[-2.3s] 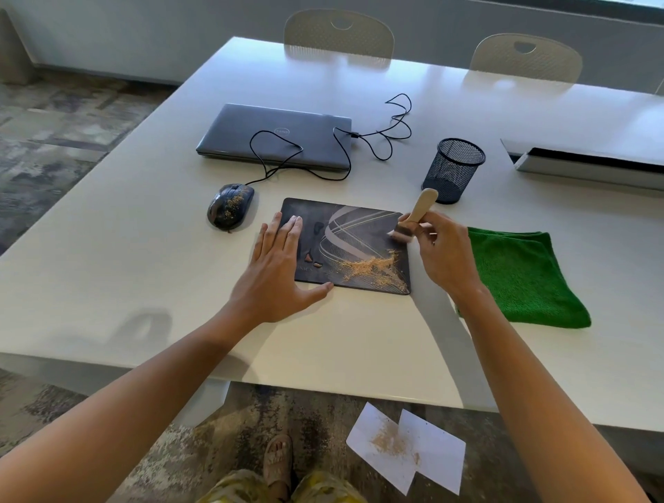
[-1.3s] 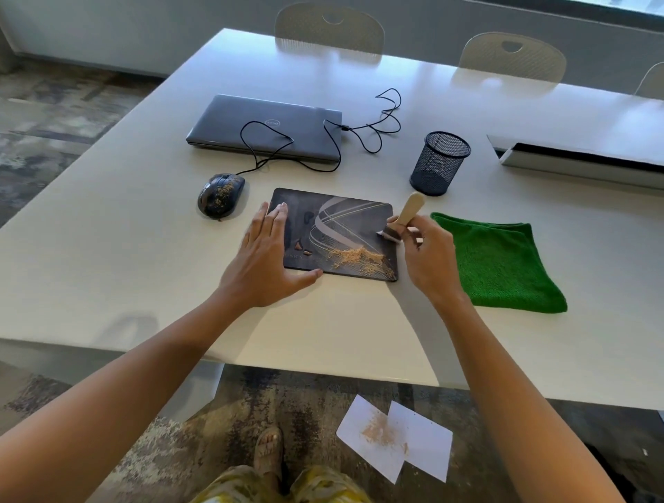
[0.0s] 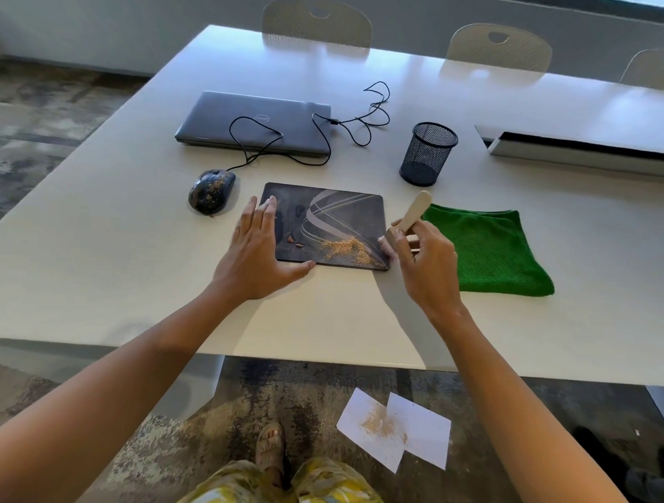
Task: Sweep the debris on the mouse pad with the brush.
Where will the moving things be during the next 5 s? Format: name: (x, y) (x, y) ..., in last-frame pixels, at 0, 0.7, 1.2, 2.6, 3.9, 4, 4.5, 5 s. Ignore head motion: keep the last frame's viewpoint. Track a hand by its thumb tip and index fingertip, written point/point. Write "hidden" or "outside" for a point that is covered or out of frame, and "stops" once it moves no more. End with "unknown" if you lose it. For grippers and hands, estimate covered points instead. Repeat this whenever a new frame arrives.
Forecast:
wooden-handled paintbrush: (407, 222) (410, 216) (399, 205) (409, 228) (390, 234) (393, 232) (369, 215) (370, 223)
right hand: (402, 227)/(397, 225) (402, 215)/(397, 216) (393, 214)/(384, 214) (401, 237)/(389, 235) (387, 243)/(373, 240) (389, 239)/(375, 235) (367, 224)/(356, 222) (367, 234)/(353, 234)

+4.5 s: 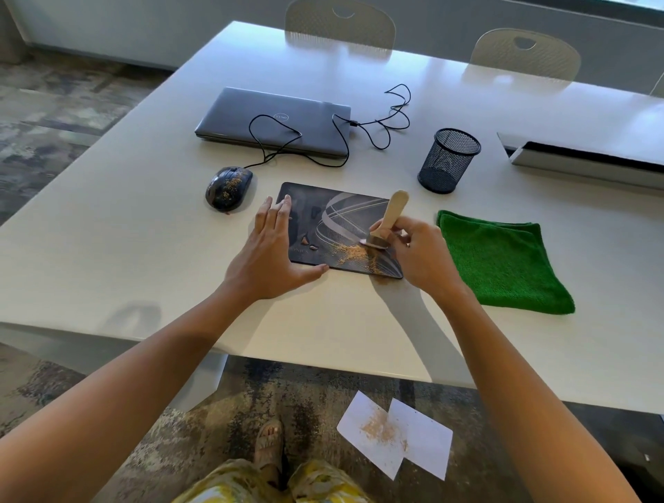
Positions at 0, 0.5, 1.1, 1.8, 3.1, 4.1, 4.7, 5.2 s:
wooden-handled paintbrush: (387, 221) (387, 229) (383, 232) (385, 214) (358, 223) (359, 226) (341, 222) (346, 230)
left hand: (330, 269)/(287, 200) (329, 268)/(287, 200) (329, 268)/(287, 199) (330, 269)/(286, 199) (319, 254)/(282, 198) (300, 247)/(283, 198) (309, 251)/(287, 199) (320, 258)/(286, 201)
right hand: (384, 230)/(372, 228) (383, 240)/(370, 240) (379, 243)/(366, 244) (376, 224)/(364, 222) (354, 231)/(342, 233) (356, 234)/(344, 236) (338, 232)/(327, 230) (348, 244)/(337, 246)

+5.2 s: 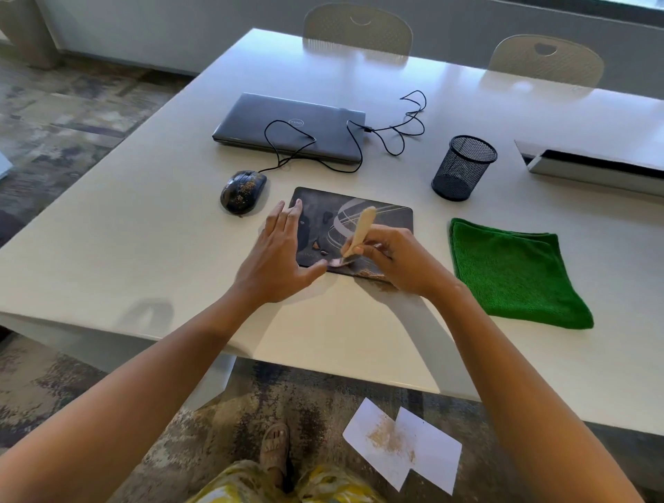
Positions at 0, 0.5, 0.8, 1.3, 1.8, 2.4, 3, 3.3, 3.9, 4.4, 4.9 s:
wooden-handled paintbrush: (357, 236) (381, 248) (394, 232) (411, 227) (423, 237) (427, 243) (430, 257) (438, 241) (436, 235) (428, 204) (445, 235)
left hand: (330, 263)/(298, 205) (342, 275)/(298, 204) (345, 275)/(296, 200) (354, 270)/(293, 194) (353, 263)/(293, 185) stops
right hand: (359, 250)/(348, 252) (379, 258)/(367, 260) (388, 243)/(374, 244) (408, 236)/(393, 236) (417, 246)/(402, 244) (422, 253)/(410, 247) (428, 266)/(415, 260) (433, 248)/(422, 241) (428, 244)/(416, 240) (425, 214)/(414, 207) (438, 243)/(425, 238)

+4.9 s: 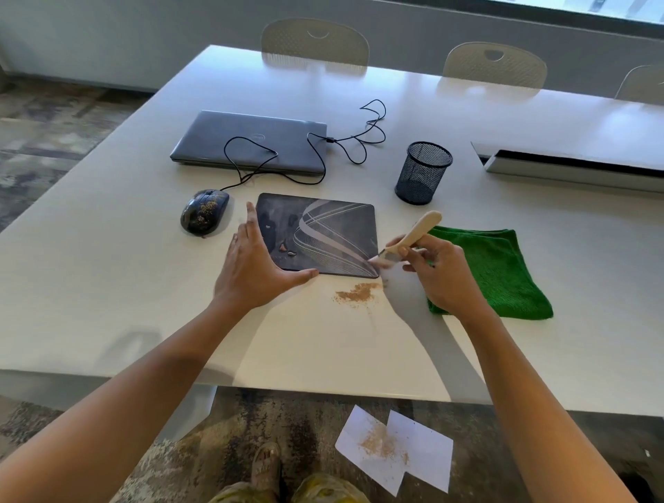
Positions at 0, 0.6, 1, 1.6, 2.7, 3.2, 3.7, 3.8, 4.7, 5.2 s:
wooden-handled paintbrush: (407, 241) (382, 243) (369, 240) (348, 233) (358, 253) (368, 243) (364, 198) (358, 191) (348, 217) (353, 225)
left hand: (318, 272)/(252, 203) (318, 272)/(253, 203) (317, 271)/(253, 202) (314, 270)/(256, 202) (265, 245)/(238, 208) (287, 254)/(240, 213) (304, 269)/(246, 214) stops
right hand: (401, 249)/(388, 245) (385, 252)/(370, 248) (373, 250)/(358, 243) (344, 243)/(333, 241) (357, 258)/(346, 257) (367, 251)/(355, 248) (359, 206)/(351, 201) (356, 199)/(349, 194) (347, 221)/(336, 224) (348, 232)/(336, 235)

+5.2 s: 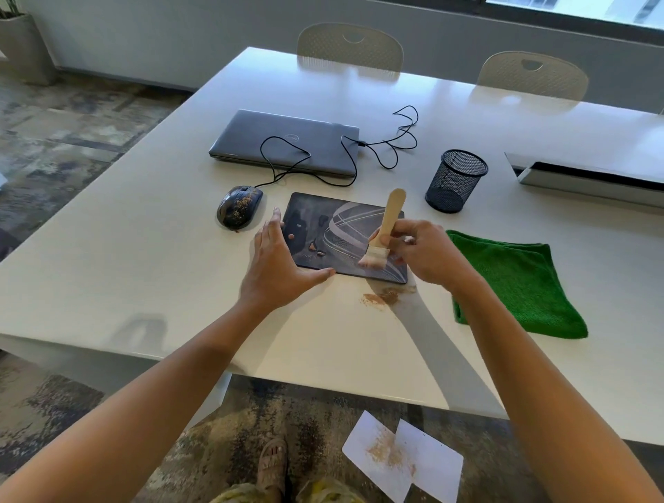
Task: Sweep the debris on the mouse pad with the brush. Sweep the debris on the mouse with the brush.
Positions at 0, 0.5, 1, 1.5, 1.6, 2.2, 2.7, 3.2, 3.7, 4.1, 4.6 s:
wooden-handled paintbrush: (385, 229) (383, 231) (341, 230) (318, 224) (323, 204) (279, 158) (275, 166) (267, 162) (257, 164) (253, 169) (247, 177)
left hand: (334, 271)/(279, 210) (327, 271)/(274, 212) (305, 262)/(268, 212) (298, 259)/(272, 215) (289, 254)/(269, 213) (233, 230)/(206, 183) (233, 232)/(212, 186) (233, 234)/(215, 189) (233, 234)/(212, 187) (229, 232)/(212, 187) (227, 229)/(209, 185)
right hand: (380, 236)/(368, 238) (378, 241)/(367, 241) (337, 238)/(328, 233) (313, 227)/(307, 224) (316, 209)/(310, 205) (271, 163)/(272, 159) (273, 175)/(267, 167) (267, 172)/(260, 163) (257, 176)/(250, 167) (254, 179)/(245, 173) (248, 185)/(241, 175)

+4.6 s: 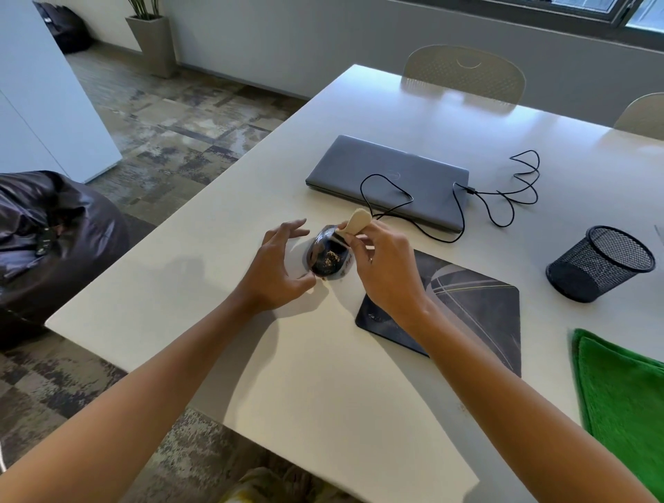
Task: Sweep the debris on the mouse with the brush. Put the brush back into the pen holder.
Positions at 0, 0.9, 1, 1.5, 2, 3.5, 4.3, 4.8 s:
wooden-handled paintbrush: (351, 228) (339, 269) (346, 261) (348, 272) (370, 254) (472, 237) (611, 230) outside
left hand: (315, 278)/(305, 224) (314, 277)/(305, 224) (315, 277)/(306, 224) (316, 277)/(305, 224) (313, 278)/(306, 225) (416, 247)/(410, 235) (589, 221)/(594, 214) (602, 255)/(607, 222)
right hand: (351, 238)/(344, 225) (340, 273)/(332, 259) (345, 267)/(337, 254) (347, 280)/(339, 265) (364, 259)/(357, 249) (470, 243)/(471, 231) (579, 249)/(585, 238) (659, 223)/(655, 219)

